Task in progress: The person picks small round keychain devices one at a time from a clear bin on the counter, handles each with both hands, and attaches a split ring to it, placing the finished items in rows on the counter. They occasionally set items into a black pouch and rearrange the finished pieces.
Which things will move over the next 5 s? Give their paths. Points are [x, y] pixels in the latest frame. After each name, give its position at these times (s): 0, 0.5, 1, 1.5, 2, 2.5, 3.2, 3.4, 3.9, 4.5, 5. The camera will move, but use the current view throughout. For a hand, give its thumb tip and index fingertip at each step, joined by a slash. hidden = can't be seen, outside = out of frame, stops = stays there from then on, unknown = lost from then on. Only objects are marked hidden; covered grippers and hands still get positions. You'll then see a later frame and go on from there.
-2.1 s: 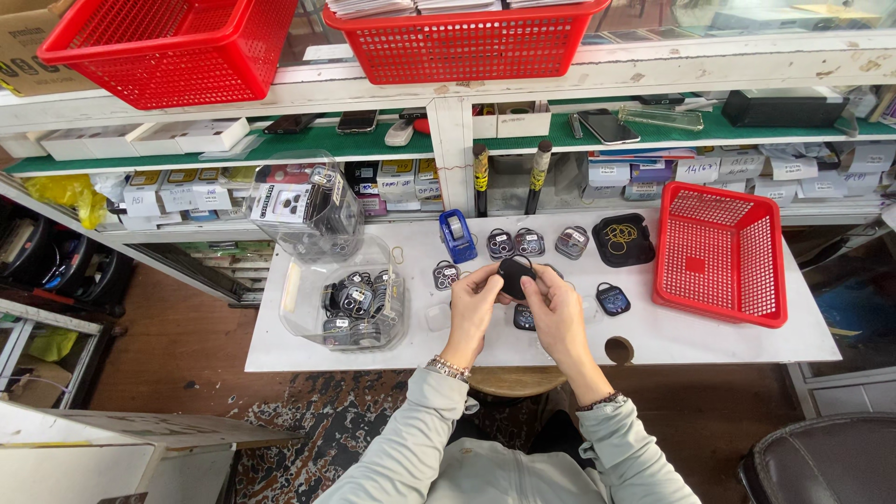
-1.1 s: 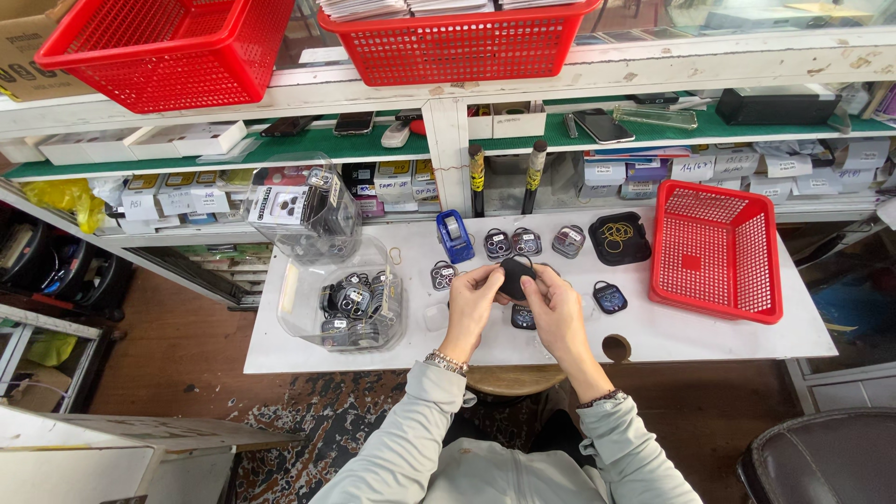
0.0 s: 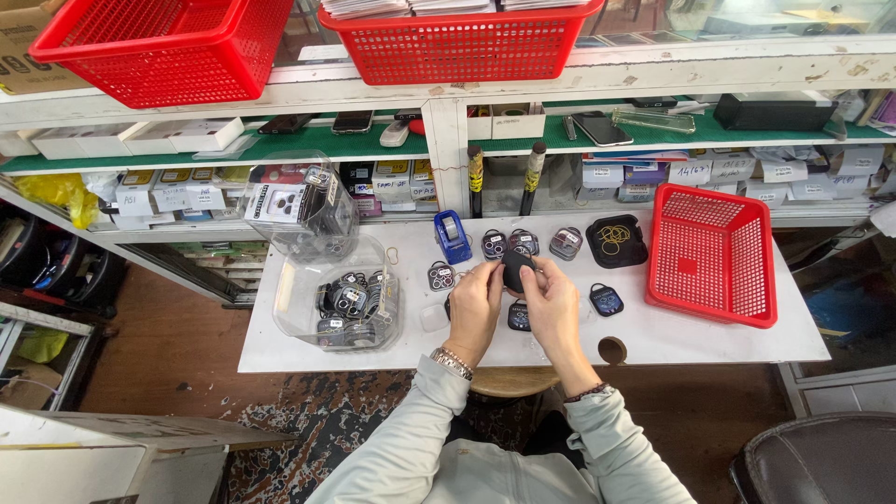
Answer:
black lens protector tray: [517, 270] [529, 273] [530, 277] [540, 274] [534, 286] [521, 314] [486, 310] [497, 308] [505, 316] [492, 331] [491, 329]
clear plastic case lid: hidden hidden hidden hidden hidden hidden hidden hidden [482, 321] [470, 343] [465, 341]
left hand: [500, 270]/[499, 265] [503, 269]/[508, 272] [520, 278]/[513, 283] [510, 286]/[511, 280] [526, 294]/[538, 294] [537, 321]/[517, 287] [499, 319]/[489, 291] [509, 318]/[498, 289] [499, 317]/[495, 294] [485, 328]/[483, 313] [472, 332]/[474, 315]
right hand: [525, 270]/[521, 261] [546, 265]/[527, 256] [530, 274]/[521, 278] [555, 272]/[547, 258] [543, 297]/[540, 273] [530, 291]/[526, 303] [501, 300]/[487, 301] [505, 293]/[493, 300] [517, 296]/[508, 300] [501, 328]/[498, 311] [499, 344]/[499, 333]

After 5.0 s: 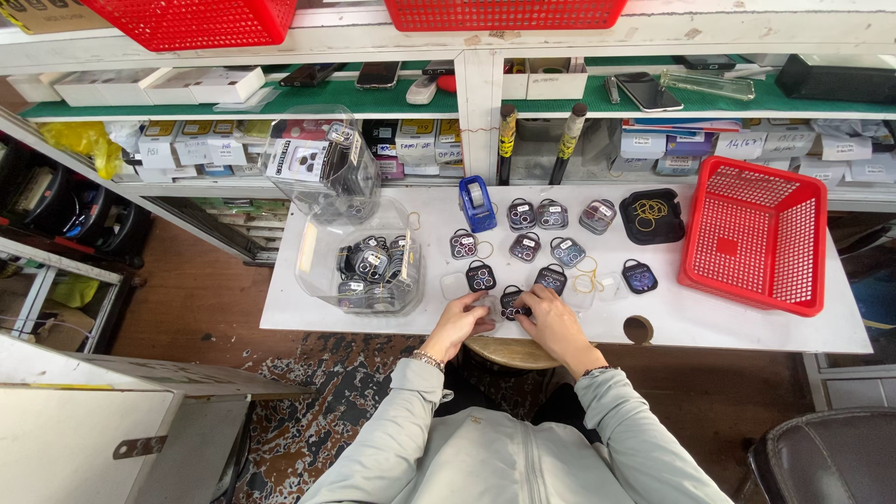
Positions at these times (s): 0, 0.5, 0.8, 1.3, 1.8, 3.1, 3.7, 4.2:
left hand: [491, 304]/[493, 286] [483, 310]/[485, 295] [480, 311]/[482, 298] [480, 288]/[476, 276] [484, 290]/[475, 284] [484, 297]/[483, 292] [502, 313]/[502, 308] [425, 224]/[426, 218]
right hand: [517, 317]/[518, 306] [506, 319]/[504, 304] [514, 309]/[516, 299] [493, 291]/[492, 278] [489, 280]/[494, 276] [481, 277]/[488, 267] [513, 310]/[519, 296] [472, 258]/[475, 252]

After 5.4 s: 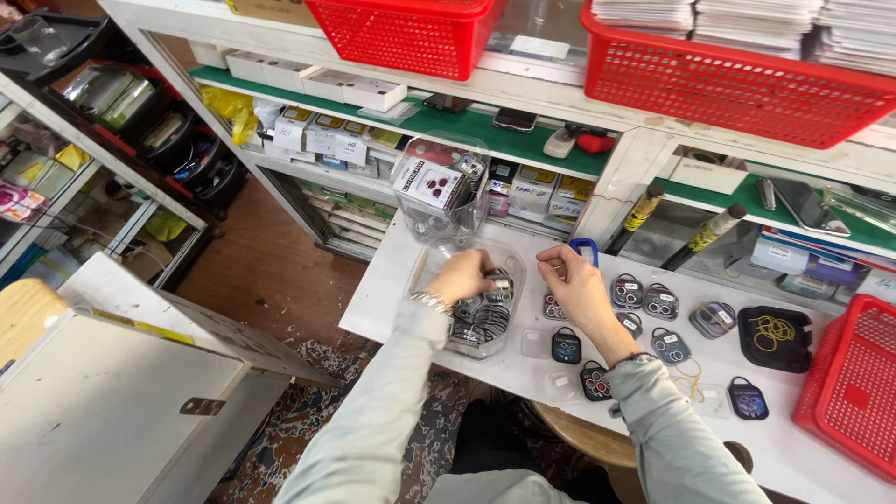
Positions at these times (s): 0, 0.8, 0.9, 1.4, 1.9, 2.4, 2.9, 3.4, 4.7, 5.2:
small stack of lens protector cases: [496, 284] [504, 266] [508, 266] [553, 269] [680, 371] [655, 344] [669, 346] [668, 349] [710, 353] [718, 355]
left hand: [498, 288]/[493, 269] [479, 252]/[492, 243] [483, 253]/[495, 241] [537, 245]/[549, 245] [669, 351]/[685, 347] [639, 334]/[647, 318] [621, 328]/[642, 314] [625, 334]/[645, 317] [546, 257]/[557, 253] [468, 242]/[470, 241]
right hand: [541, 265]/[543, 260] [523, 259]/[515, 245] [525, 252]/[520, 237] [577, 254]/[575, 255] [738, 325]/[750, 326] [680, 354]/[663, 342] [695, 359]/[680, 337] [675, 355]/[676, 346] [695, 337]/[721, 340] [597, 282]/[595, 274]

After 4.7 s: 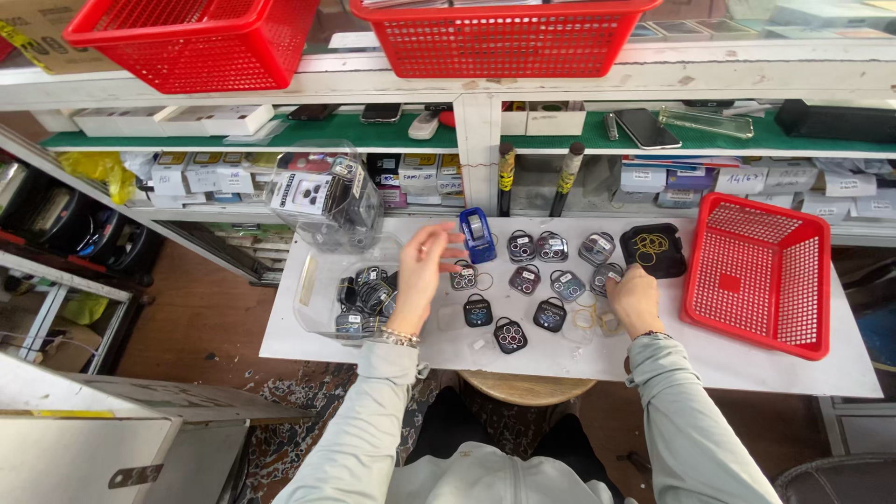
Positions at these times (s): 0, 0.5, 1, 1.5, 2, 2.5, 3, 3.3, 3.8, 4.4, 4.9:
stack of lens protector cases: hidden hidden [403, 294] [406, 292] [400, 250] [500, 261] [549, 298] [559, 282] stops
left hand: [442, 233]/[453, 226] [375, 239]/[378, 238] [412, 298]/[403, 271] [424, 308]/[420, 285] [399, 229]/[432, 219] [491, 239]/[501, 241] [542, 274]/[557, 270] [532, 287]/[535, 259] [523, 276]/[532, 258] [529, 278]/[535, 267] [534, 285]/[542, 273]
right hand: [603, 269]/[625, 266] [501, 244]/[500, 237] [435, 245]/[433, 237] [446, 241]/[442, 231] [443, 254]/[439, 238] [558, 309]/[565, 303] [551, 294]/[560, 276] [597, 276]/[591, 270] [590, 281]/[588, 270] [601, 281]/[588, 271] [585, 288]/[573, 279]

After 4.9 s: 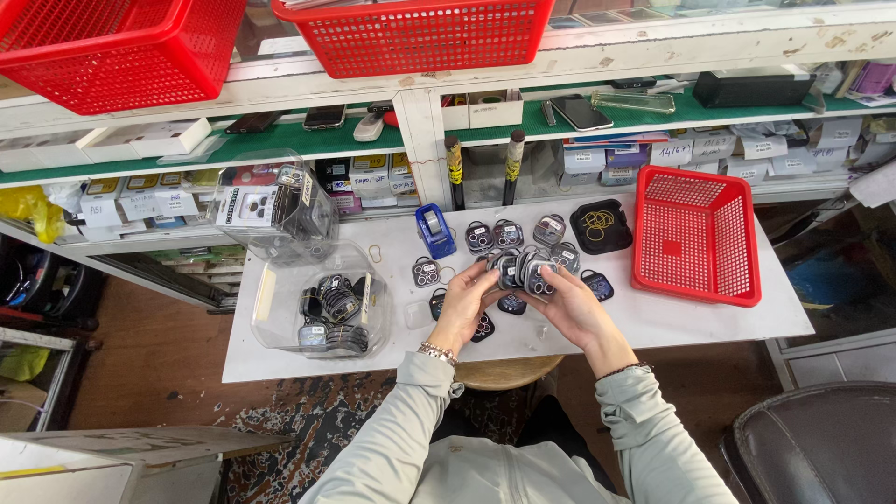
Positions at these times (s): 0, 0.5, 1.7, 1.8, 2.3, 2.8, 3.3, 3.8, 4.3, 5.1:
stack of lens protector cases: [522, 270] [535, 286] [619, 301] stops
thick stack of lens protector cases: hidden hidden hidden hidden [369, 291] [369, 283] [395, 239] [401, 245] [413, 244] [399, 246]
left hand: [497, 272]/[503, 260] [507, 274]/[522, 274] [356, 227]/[351, 239] [347, 254]/[340, 255] [373, 274]/[353, 275] [380, 279]/[367, 282] [402, 260]/[386, 245] [419, 258]/[389, 253] [433, 263]/[397, 236] [423, 263]/[398, 218]
right hand: [544, 269]/[533, 262] [546, 281]/[536, 272] [437, 246]/[442, 239] [407, 247]/[412, 243] [395, 252]/[399, 250] [403, 255]/[403, 249] [421, 245]/[408, 213] [431, 241]/[413, 212] [417, 252]/[410, 209] [421, 253]/[418, 214]

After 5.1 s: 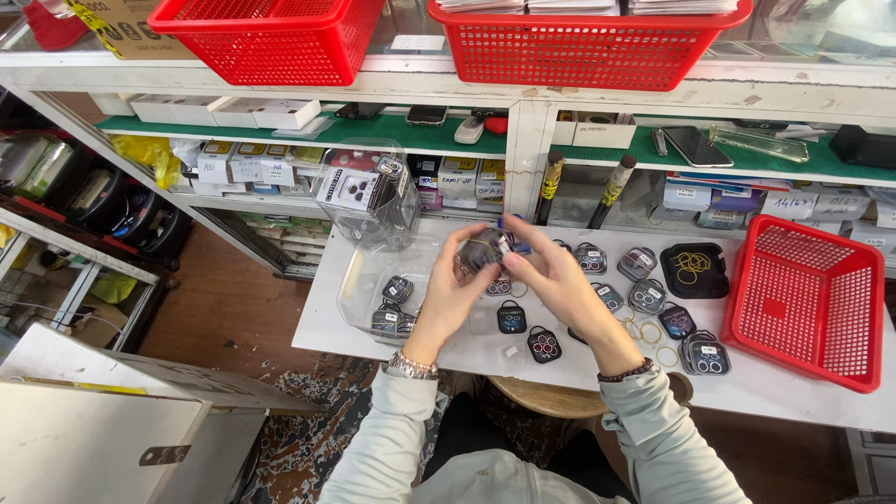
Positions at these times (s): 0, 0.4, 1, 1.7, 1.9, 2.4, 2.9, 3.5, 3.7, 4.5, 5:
thick stack of lens protector cases: [482, 252] [513, 259] [546, 298] [582, 294] [577, 298] [617, 293] [618, 284] [616, 297] [614, 303] [624, 348] [649, 355]
labelled lens protector case: hidden hidden hidden hidden hidden hidden hidden [551, 288] [559, 283] [534, 290] [567, 298]
left hand: [502, 273]/[485, 224] [525, 278]/[513, 235] [543, 300]/[548, 283] [542, 290]/[552, 270] [549, 290]/[551, 264] [541, 286]/[553, 263] [525, 279]/[545, 263] [530, 273]/[556, 270] [538, 274]/[561, 266] [517, 279]/[537, 266] [547, 284]/[565, 276]
right hand: [504, 264]/[506, 225] [531, 268]/[536, 269] [609, 330]/[617, 326] [614, 299]/[607, 277] [593, 309]/[584, 285] [623, 298]/[613, 283] [617, 296]/[609, 277] [624, 300]/[610, 290] [616, 303]/[608, 292] [622, 344]/[640, 317] [557, 314]/[568, 277]

